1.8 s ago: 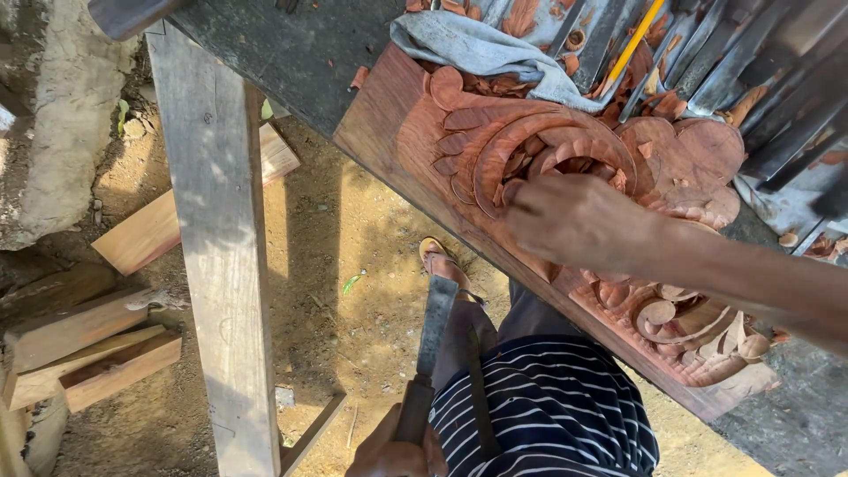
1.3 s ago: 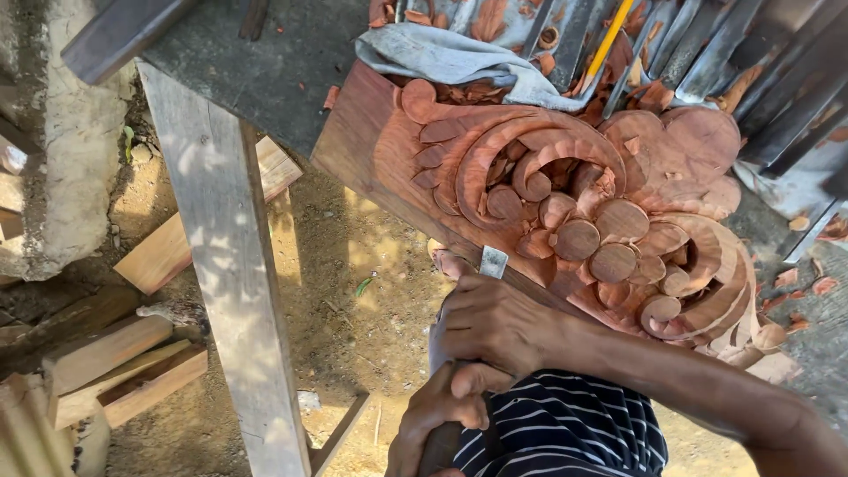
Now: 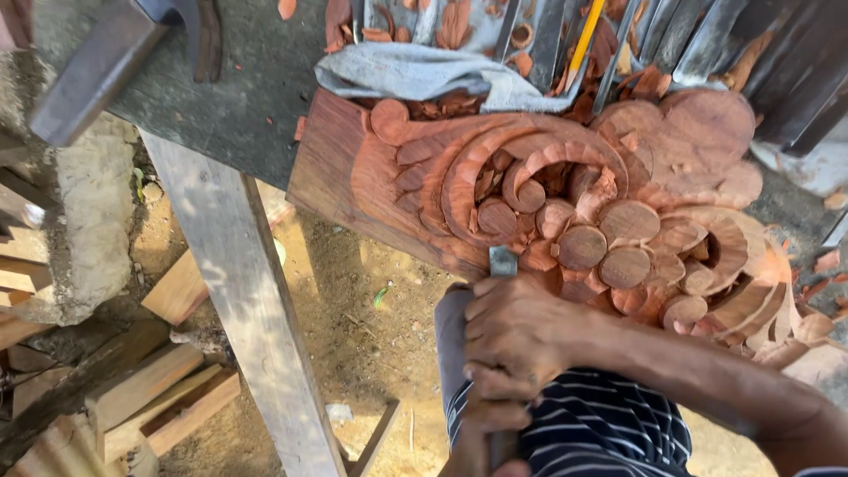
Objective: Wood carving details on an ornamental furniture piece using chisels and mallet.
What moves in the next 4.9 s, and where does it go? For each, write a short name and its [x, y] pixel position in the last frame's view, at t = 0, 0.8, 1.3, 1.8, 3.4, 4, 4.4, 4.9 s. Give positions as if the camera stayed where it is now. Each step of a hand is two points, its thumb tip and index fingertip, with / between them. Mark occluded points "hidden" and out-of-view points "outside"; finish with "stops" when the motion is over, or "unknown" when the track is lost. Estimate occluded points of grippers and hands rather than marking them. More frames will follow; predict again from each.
wide steel chisel with dark wooden handle: [502, 364] [491, 355] [492, 362] [501, 360] [530, 346] [520, 362] [474, 365] [484, 350]
left hand: [514, 465]/[517, 415] [507, 432]/[502, 429] [504, 437]/[497, 435] [514, 472]/[522, 422] [553, 449]/[561, 389] unknown
right hand: [476, 373]/[502, 357] [463, 365]/[487, 359] [465, 368]/[491, 362] [471, 366]/[508, 358] [528, 385]/[537, 334] [501, 373]/[531, 361] [468, 368]/[499, 355] [469, 350]/[503, 334]

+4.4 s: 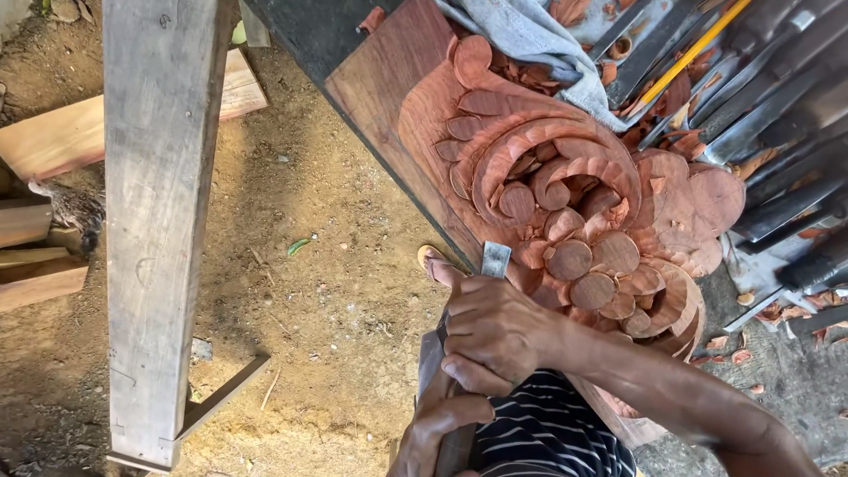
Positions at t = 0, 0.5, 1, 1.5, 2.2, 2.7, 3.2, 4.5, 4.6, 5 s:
wide steel chisel with dark wooden handle: [473, 358] [487, 345] [510, 347] [600, 384] [487, 368] [484, 351] [484, 368] [569, 402] [563, 404] [503, 385]
left hand: outside/[481, 471] [496, 448]/[501, 392] [538, 445]/[537, 396] [533, 399]/[521, 332] [486, 459]/[502, 411] [484, 460]/[499, 397] [483, 472]/[497, 415] [528, 305]/[523, 250] [532, 313]/[530, 253] [457, 441]/[471, 392]
right hand: [454, 360]/[483, 355] [466, 341]/[498, 337] [489, 360]/[512, 343] [538, 354]/[566, 350] [462, 361]/[498, 357] [462, 349]/[486, 346] [463, 362]/[491, 359] [541, 402]/[558, 407] [534, 413]/[556, 413] [482, 397]/[500, 394]

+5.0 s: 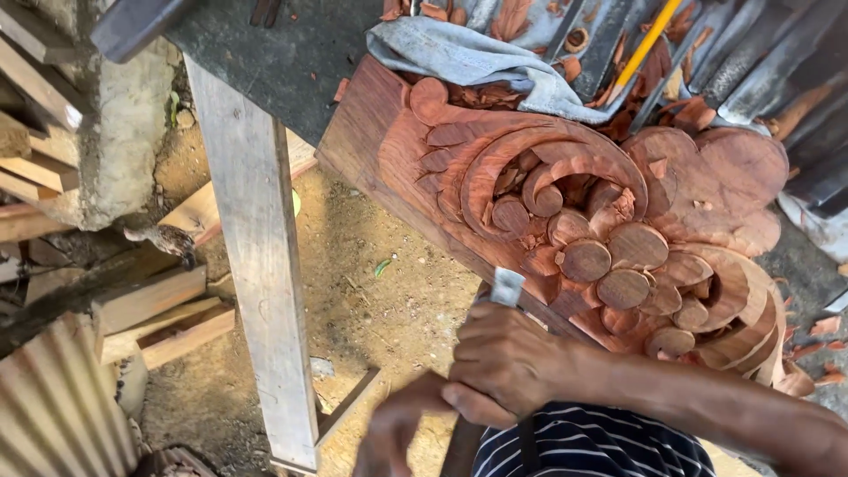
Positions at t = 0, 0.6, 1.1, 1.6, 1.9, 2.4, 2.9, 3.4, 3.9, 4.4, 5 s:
wide steel chisel with dark wooden handle: [482, 378] [457, 370] [462, 380] [476, 360] [459, 381] [454, 381] [457, 385] [458, 382] [462, 389] [464, 373] [431, 385]
left hand: [423, 432]/[444, 387] outside/[462, 437] outside/[465, 431] [471, 474]/[481, 410] outside/[460, 437] outside/[453, 436] outside/[456, 444] outside/[463, 429] outside/[471, 455] outside/[472, 424] outside/[440, 425]
right hand: [456, 391]/[485, 386] [428, 372]/[462, 365] [442, 389]/[466, 376] [447, 364]/[480, 357] [436, 380]/[464, 377] [432, 378]/[458, 373] [438, 386]/[467, 380] [436, 381]/[464, 372] [443, 384]/[472, 371] [443, 378]/[471, 361] [411, 366]/[441, 370]

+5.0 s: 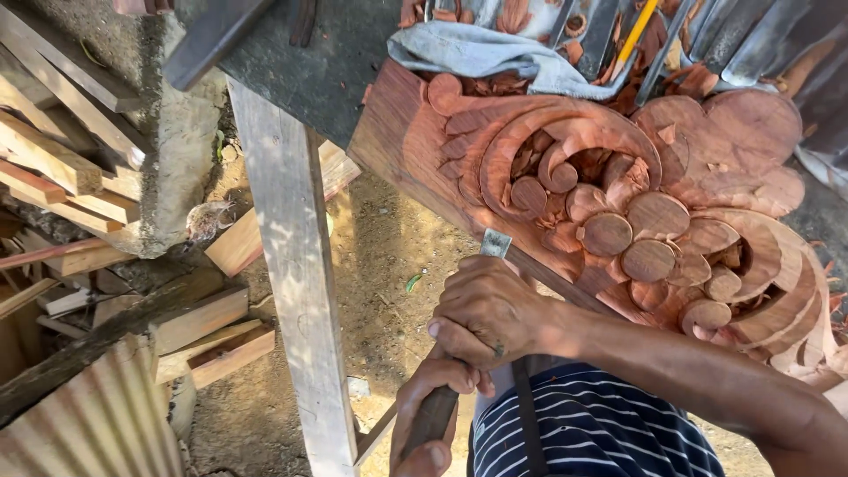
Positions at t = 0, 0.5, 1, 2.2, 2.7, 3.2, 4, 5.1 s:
wide steel chisel with dark wooden handle: [458, 342] [461, 324] [461, 314] [451, 329] [454, 315] [446, 316] [466, 323] [476, 311]
left hand: [436, 431]/[469, 379] [434, 408]/[467, 376] [425, 413]/[459, 370] [423, 422]/[462, 372] [418, 405]/[455, 352] [409, 448]/[450, 366] [439, 415]/[482, 370] [466, 408]/[491, 359]
right hand: [439, 326]/[467, 334] [443, 312]/[465, 321] [439, 311]/[467, 312] [434, 319]/[458, 324] [431, 309]/[464, 310] [443, 303]/[468, 291] [449, 319]/[465, 319] [457, 313]/[488, 307]

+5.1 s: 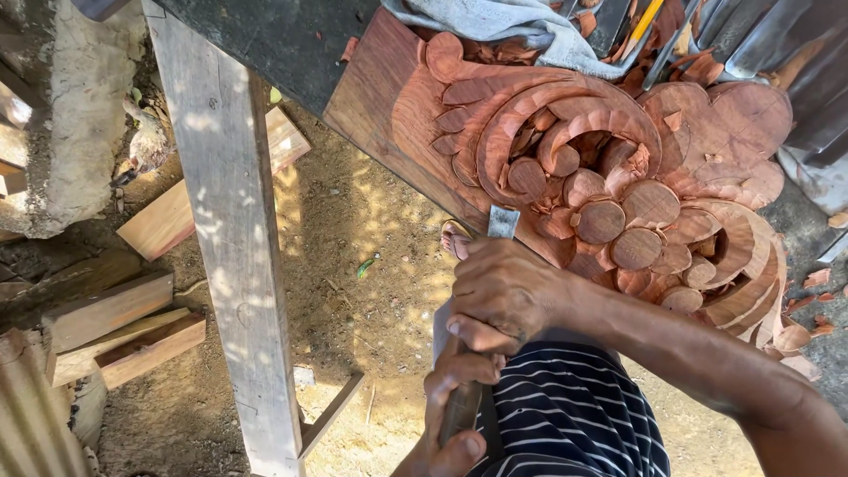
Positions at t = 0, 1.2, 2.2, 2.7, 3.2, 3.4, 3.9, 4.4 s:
wide steel chisel with dark wooden handle: [480, 325] [486, 339] [524, 343] [447, 317] [454, 306] [460, 314] [450, 320] [455, 319]
left hand: [476, 433]/[494, 376] [485, 451]/[507, 404] [524, 459]/[531, 384] unknown
right hand: [459, 325]/[486, 318] [467, 338]/[485, 333] [505, 334]/[535, 332] [433, 304]/[452, 312] [430, 301]/[456, 307] [435, 310]/[461, 312] [427, 292]/[460, 294] [441, 314]/[465, 313]

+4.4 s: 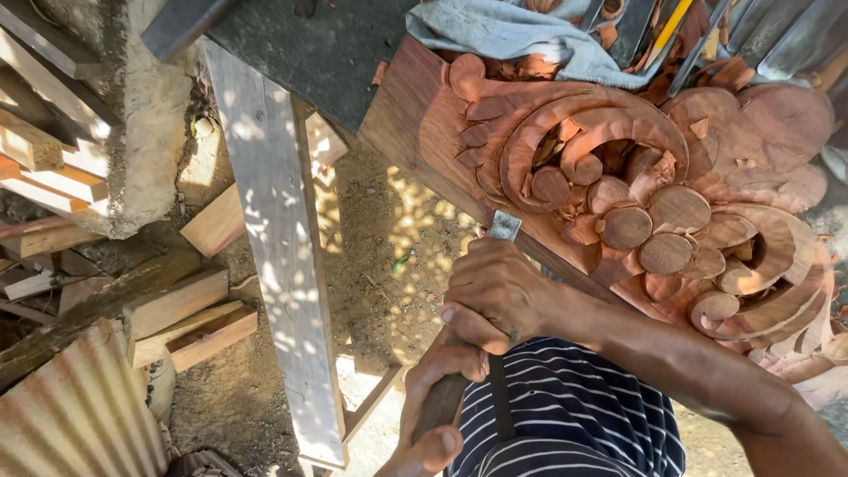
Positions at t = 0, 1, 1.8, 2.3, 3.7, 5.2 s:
wide steel chisel with dark wooden handle: [468, 322] [470, 319] [468, 315] [475, 307] [462, 337] [588, 384]
left hand: [451, 428]/[483, 373] [458, 429]/[487, 370] [455, 421]/[485, 370] [485, 419]/[497, 362] [453, 396]/[473, 388] [475, 341]/[472, 298]
right hand: [455, 317]/[480, 316] [455, 315]/[478, 312] [453, 321]/[470, 313] [459, 311]/[487, 301] [439, 326]/[468, 328] [551, 376]/[553, 366]

